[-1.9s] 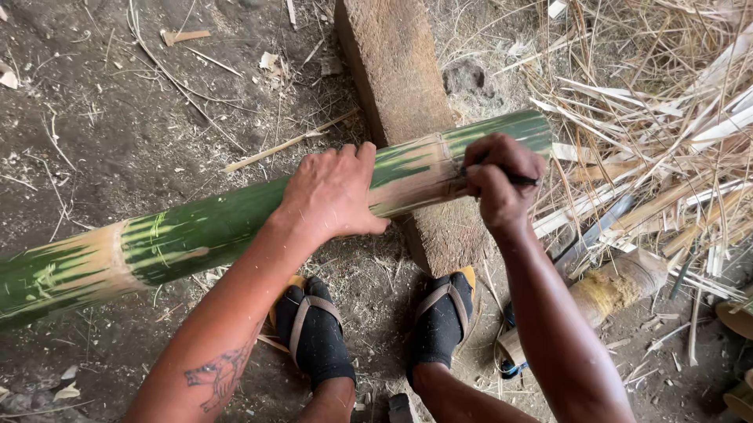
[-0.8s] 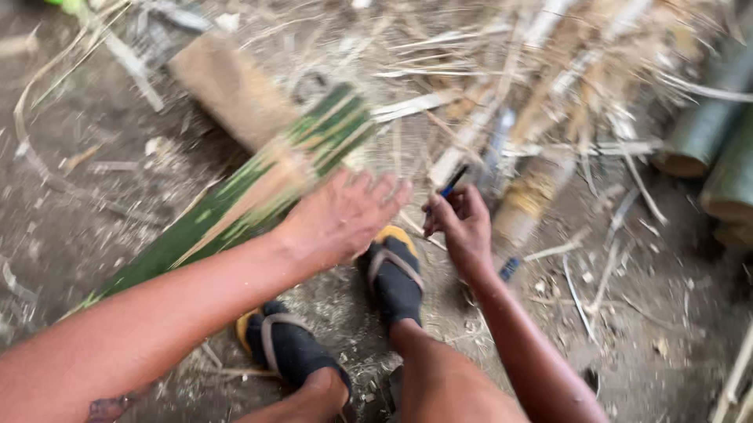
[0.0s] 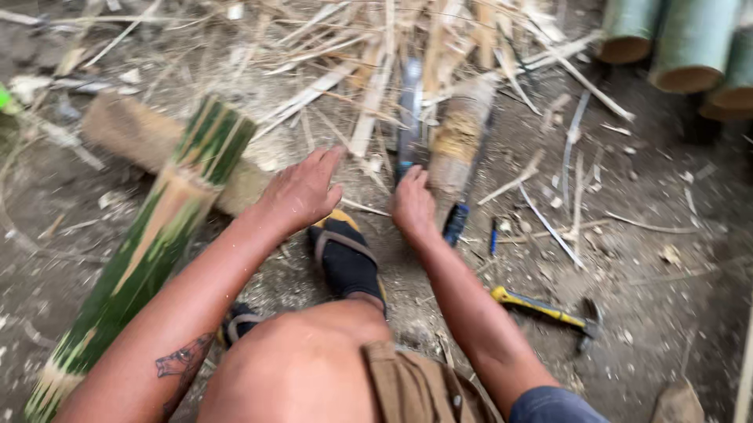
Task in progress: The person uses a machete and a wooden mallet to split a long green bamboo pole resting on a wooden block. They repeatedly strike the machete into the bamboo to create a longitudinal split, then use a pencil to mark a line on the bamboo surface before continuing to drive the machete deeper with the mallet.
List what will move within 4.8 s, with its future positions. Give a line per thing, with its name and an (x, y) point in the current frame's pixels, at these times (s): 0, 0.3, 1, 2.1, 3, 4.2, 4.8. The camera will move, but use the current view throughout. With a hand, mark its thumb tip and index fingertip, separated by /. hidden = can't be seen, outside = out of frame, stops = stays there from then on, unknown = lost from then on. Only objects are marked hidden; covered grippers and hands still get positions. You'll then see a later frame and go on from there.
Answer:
long green bamboo pole: (129, 276) (129, 276) (129, 276) (129, 276) (95, 316) (35, 310) (35, 310)
dark machete with blue wrapped handle: (464, 200) (464, 200) (464, 200) (359, 45) (230, 119) (205, 111) (84, 57)
shiny machete with black and teal handle: (408, 121) (384, 153) (469, 142) (426, 186) stops
wooden club mallet: (455, 147) (455, 147) (455, 147) (455, 147) (455, 147) (439, 140) (303, 12)
left hand: (337, 188)/(336, 150) (267, 205)/(255, 173) (358, 192)/(361, 168) (178, 206)/(172, 189) (196, 217)/(130, 192) (188, 124)/(159, 107) outside
right hand: (398, 195)/(415, 173) (365, 185)/(385, 183) (434, 189)/(466, 175) (337, 117)/(352, 106) (236, 172)/(244, 147) (412, 146)/(428, 161) (293, 90)/(332, 40)

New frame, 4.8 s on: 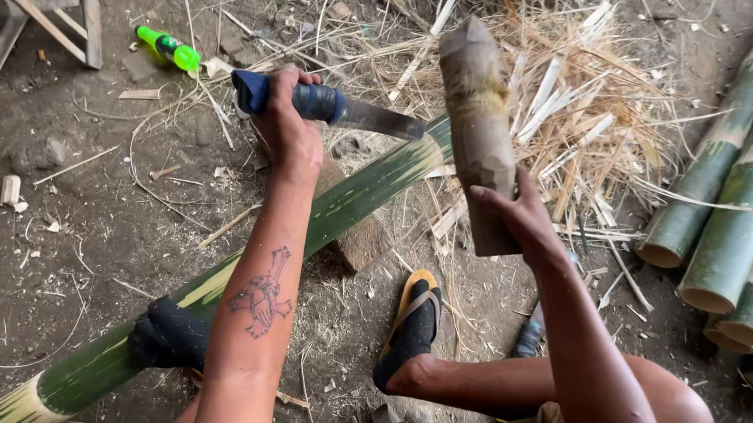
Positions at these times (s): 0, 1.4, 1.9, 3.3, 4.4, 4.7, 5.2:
long green bamboo pole: (224, 282) (224, 282) (224, 282) (224, 282) (224, 282) (59, 335) (120, 285)
dark machete with blue wrapped handle: (335, 108) (288, 115) (267, 139) (134, 213) (20, 306) (246, 208) (264, 187)
wooden club mallet: (481, 135) (384, 187) (328, 218) (314, 197) (167, 321) (282, 247) (348, 182)
left hand: (293, 74)/(293, 77) (276, 40)/(279, 51) (267, 49)/(270, 74) (93, 172)/(97, 181) (20, 268)/(14, 273) (261, 200)/(253, 196) (286, 186)/(283, 184)
right hand: (474, 193)/(506, 167) (400, 226)/(409, 197) (343, 238)/(344, 224) (339, 251)/(353, 218) (211, 370)/(234, 297) (292, 306)/(316, 249) (348, 242)/(379, 208)

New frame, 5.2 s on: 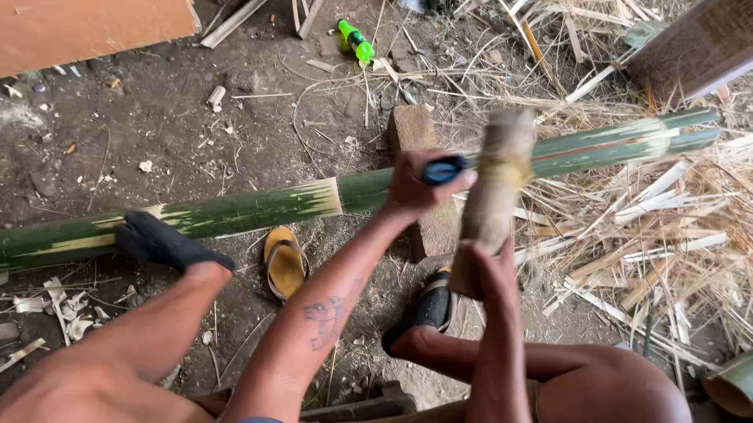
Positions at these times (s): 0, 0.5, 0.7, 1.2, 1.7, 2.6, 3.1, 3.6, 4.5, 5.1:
long green bamboo pole: (329, 197) (264, 229) (241, 225) (241, 225) (241, 225) (357, 201) (395, 227) (334, 226) stops
dark machete with blue wrapped handle: (445, 172) (377, 178) (316, 160) (315, 195) (287, 199) (290, 213) (367, 180) (374, 144) (287, 163) (220, 186)
wooden club mallet: (492, 200) (340, 241) (349, 241) (445, 191) (450, 180) (327, 235) (454, 223) (401, 214) (581, 184) (486, 181)
left hand: (466, 177)/(458, 176) (423, 170)/(401, 165) (359, 153)/(353, 152) (298, 177)/(299, 177) (262, 197)/(263, 194) (322, 206)/(313, 194) (350, 145)/(346, 148) (388, 115)/(384, 133) (283, 115)/(286, 131) (167, 145)/(171, 155)
right hand: (468, 252)/(501, 235) (359, 288)/(369, 243) (351, 287)/(364, 249) (433, 246)/(458, 224) (432, 247)/(456, 218) (327, 278)/(333, 252) (432, 270)/(441, 267) (405, 262)/(407, 254) (535, 200)/(522, 200) (408, 235)/(411, 229)

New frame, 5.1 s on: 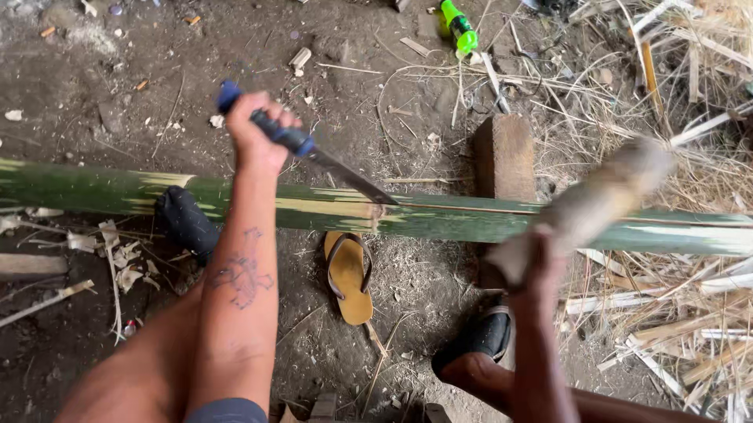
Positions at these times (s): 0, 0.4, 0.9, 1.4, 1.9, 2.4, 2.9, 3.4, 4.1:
long green bamboo pole: (376, 213) (376, 213) (376, 213) (453, 214) (475, 208) (475, 208) (475, 208) (475, 208) (599, 208)
dark machete with blue wrapped handle: (302, 146) (278, 137) (343, 140) (578, 229) (530, 143) (392, 155) (262, 144) (352, 144) (544, 231)
wooden club mallet: (582, 211) (463, 211) (373, 234) (581, 253) (530, 224) (623, 217) (521, 194) (393, 249) (676, 275)
left hand: (264, 91)/(264, 103) (270, 80)/(264, 87) (362, 136)/(357, 134) (607, 227)/(594, 221) (563, 108)/(553, 115) (372, 100)/(372, 103) (216, 97)/(218, 101) (372, 140)/(359, 144) (585, 236)/(579, 232)
right hand: (479, 245)/(477, 238) (449, 252)/(453, 241) (377, 290)/(394, 256) (550, 298)/(579, 288) (530, 249)/(531, 239) (545, 246)/(540, 240) (455, 245)/(467, 233) (392, 314)/(409, 274) (634, 308)/(631, 306)

